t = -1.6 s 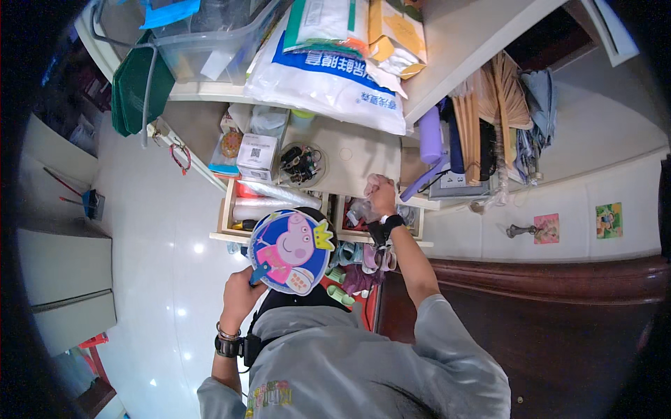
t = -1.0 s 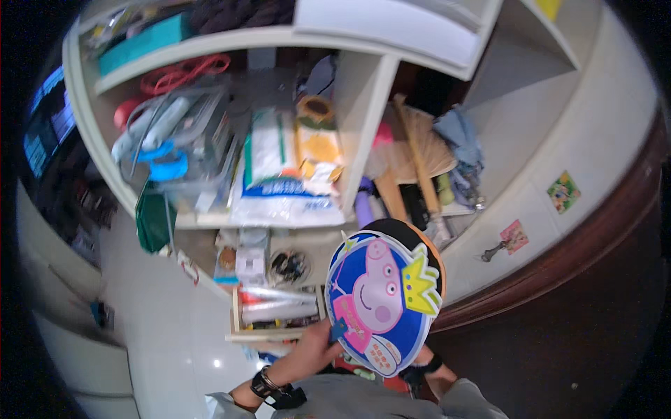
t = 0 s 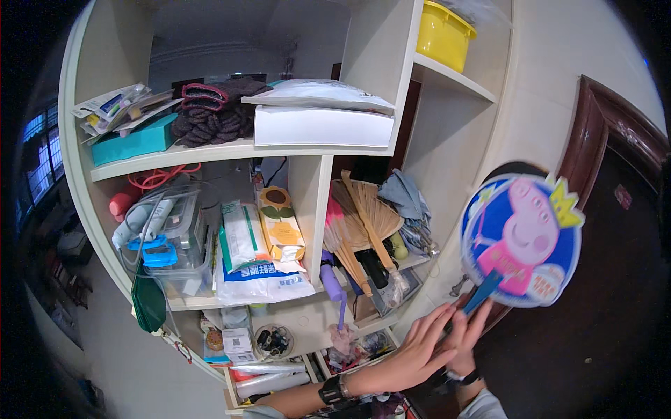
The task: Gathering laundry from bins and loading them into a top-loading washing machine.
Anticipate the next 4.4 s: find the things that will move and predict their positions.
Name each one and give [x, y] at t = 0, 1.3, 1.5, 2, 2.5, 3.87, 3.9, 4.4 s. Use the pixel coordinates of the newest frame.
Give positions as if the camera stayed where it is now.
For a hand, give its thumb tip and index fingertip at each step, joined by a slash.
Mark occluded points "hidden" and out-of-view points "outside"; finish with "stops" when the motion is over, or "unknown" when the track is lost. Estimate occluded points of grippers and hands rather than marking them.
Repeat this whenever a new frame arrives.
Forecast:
bunch of round hand fans with Peppa Pig print: [521, 239] [466, 55] [466, 55] [464, 65] [464, 65] hidden hidden hidden
small pink cloth: [342, 338] [342, 338] [342, 338] [342, 338] [342, 338] [336, 345] [336, 345] [353, 406]
left hand: [452, 348]/[448, 308] [385, 371]/[386, 354] [380, 374]/[380, 360] [372, 372]/[372, 358] [328, 387]/[328, 379] outside/[296, 418] outside/[295, 417] outside
right hand: [459, 307]/[483, 285] [468, 70]/[470, 69] [472, 67]/[478, 66] [479, 75]/[495, 76] [416, 345]/[410, 342] [338, 349]/[332, 339] [338, 350]/[332, 340] [335, 401]/[320, 381]

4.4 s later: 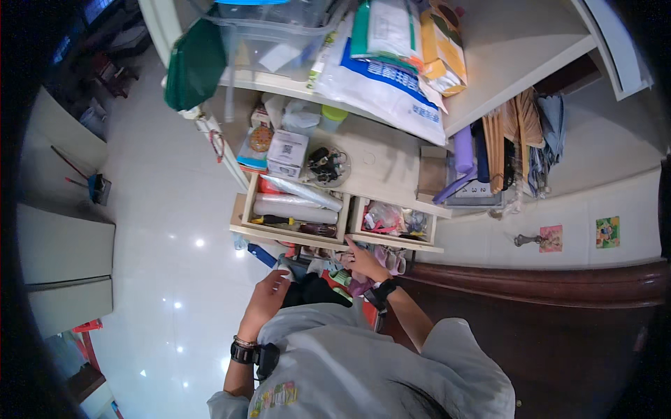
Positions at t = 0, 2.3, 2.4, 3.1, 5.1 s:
small pink cloth: [361, 277] [236, 257] [221, 266] [164, 301] hidden
left hand: [286, 279]/[286, 272] [275, 381]/[276, 384] [258, 378]/[260, 374] [218, 387]/[222, 388] [83, 370]/[84, 369]
right hand: [347, 262]/[348, 232] [228, 256]/[228, 254] [228, 267]/[230, 261] [158, 306]/[158, 299] [86, 324]/[89, 326]

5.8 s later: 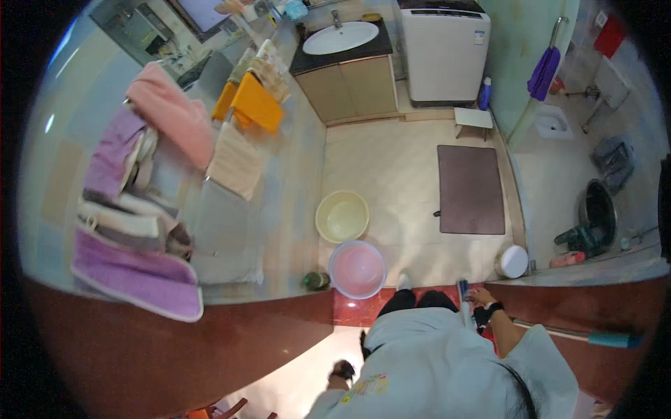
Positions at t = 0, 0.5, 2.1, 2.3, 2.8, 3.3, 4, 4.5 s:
small pink cloth: hidden hidden [389, 59] [380, 55] [376, 56] [383, 64] [385, 98] [393, 87]
left hand: [349, 357]/[348, 362] [339, 180]/[341, 183] [320, 77]/[320, 86] [322, 76]/[319, 81] [318, 46]/[320, 46] [317, 43]/[318, 44] [322, 37]/[322, 42] [316, 83]/[313, 88]
right hand: [468, 294]/[466, 291] [464, 261]/[464, 260] [381, 57]/[383, 60] [373, 51]/[375, 61] [372, 55]/[373, 57] [382, 61]/[382, 61] [382, 96]/[387, 98] [388, 88]/[386, 86]

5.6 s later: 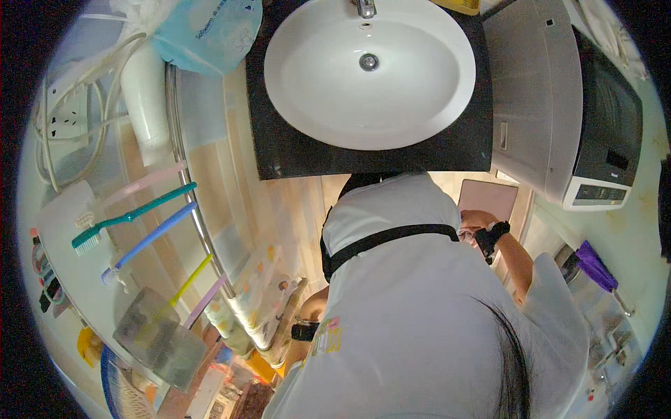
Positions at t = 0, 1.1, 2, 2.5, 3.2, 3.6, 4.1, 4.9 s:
small pink cloth: [468, 235] [474, 225] [466, 205] [460, 192] [361, 49] [384, 37] [380, 44] [388, 51]
right hand: [462, 229]/[464, 227] [461, 225]/[462, 217] [433, 212]/[441, 206] [441, 178]/[449, 174] [381, 0]/[374, 2] [401, 13]/[400, 13] [376, 37]/[375, 35] [388, 41]/[389, 43]

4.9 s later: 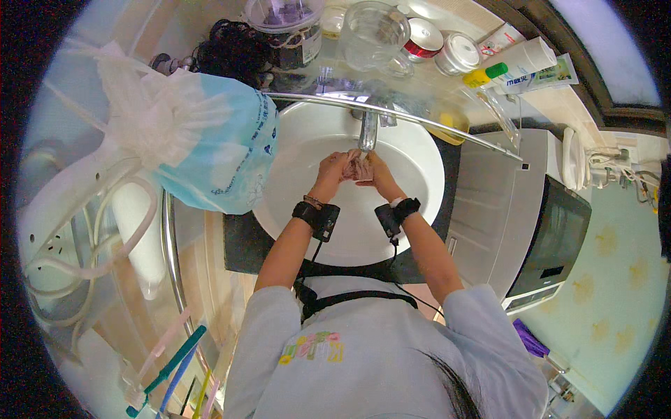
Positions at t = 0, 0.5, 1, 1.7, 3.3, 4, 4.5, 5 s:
small pink cloth: [359, 167] [341, 166] [341, 172] [342, 170] [348, 173] [346, 169] [339, 171] [350, 169]
left hand: [348, 150]/[349, 155] [344, 155]/[346, 163] [331, 161]/[334, 161] [348, 249]/[348, 233] [350, 311]/[347, 303] [342, 332]/[342, 326] [331, 153]/[344, 156] [343, 152]/[350, 157]
right hand: [360, 155]/[359, 154] [341, 158]/[344, 155] [353, 165]/[349, 162] [354, 153]/[342, 161] [356, 166]/[355, 166] [352, 155]/[347, 159] [348, 155]/[342, 153] [360, 152]/[363, 156]

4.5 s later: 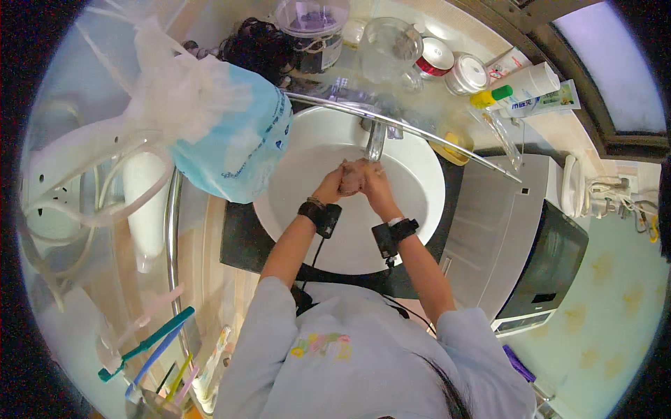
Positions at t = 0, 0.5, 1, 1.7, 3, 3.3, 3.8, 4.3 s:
left hand: [347, 159]/[359, 164] [359, 160]/[365, 166] [348, 166]/[353, 171] [347, 170]/[348, 160] [327, 169]/[330, 163] [340, 164]/[351, 168] [351, 165]/[358, 170] [334, 183]/[334, 173]
right hand: [364, 163]/[358, 160] [375, 164]/[377, 168] [358, 164]/[358, 161] [364, 176]/[366, 173] [365, 169]/[364, 165] [341, 168]/[344, 168] [348, 162]/[355, 167] [369, 173]/[366, 172]

